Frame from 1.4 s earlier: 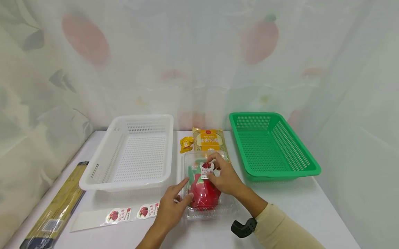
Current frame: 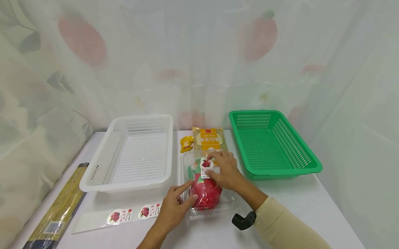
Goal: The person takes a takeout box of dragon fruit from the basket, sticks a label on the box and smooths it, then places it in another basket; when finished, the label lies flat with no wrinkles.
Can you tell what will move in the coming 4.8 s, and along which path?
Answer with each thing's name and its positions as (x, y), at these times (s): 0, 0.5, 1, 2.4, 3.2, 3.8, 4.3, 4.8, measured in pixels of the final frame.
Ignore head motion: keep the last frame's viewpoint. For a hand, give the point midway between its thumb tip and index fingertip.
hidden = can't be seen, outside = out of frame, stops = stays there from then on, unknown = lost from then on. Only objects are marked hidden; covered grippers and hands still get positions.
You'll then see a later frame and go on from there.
left hand: (191, 189) (191, 190) (191, 190) (190, 190) (189, 190) (189, 190) (178, 187) (168, 183)
right hand: (202, 167) (203, 161) (204, 152) (220, 170) (222, 185) stops

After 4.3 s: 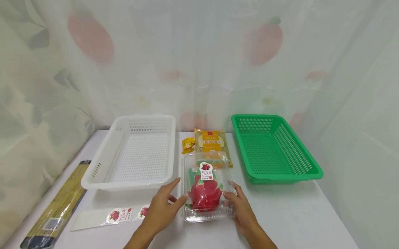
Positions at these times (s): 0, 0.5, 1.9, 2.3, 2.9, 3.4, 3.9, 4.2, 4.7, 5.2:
left hand: (179, 187) (170, 183) (120, 168) (106, 168) (96, 170) stops
right hand: (222, 187) (222, 186) (223, 187) (222, 187) (222, 187) (223, 187) (222, 187) (223, 187) (225, 189) (230, 188)

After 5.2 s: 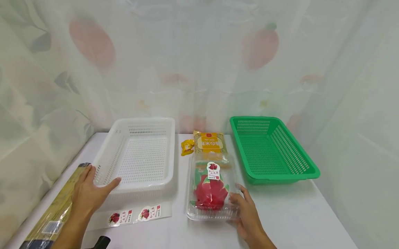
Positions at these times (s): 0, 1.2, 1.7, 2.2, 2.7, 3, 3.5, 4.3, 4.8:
clear takeout box of dragon fruit: (212, 186) (199, 161) (185, 149) (164, 141) (147, 138) (141, 141) (134, 147) (128, 159) (130, 160)
white dragon fruit label sticker: (213, 171) (199, 139) (185, 129) (165, 124) (149, 123) (143, 127) (135, 132) (129, 145) (131, 148)
right hand: (230, 189) (217, 157) (203, 146) (182, 139) (165, 137) (158, 139) (148, 143) (139, 156) (139, 166)

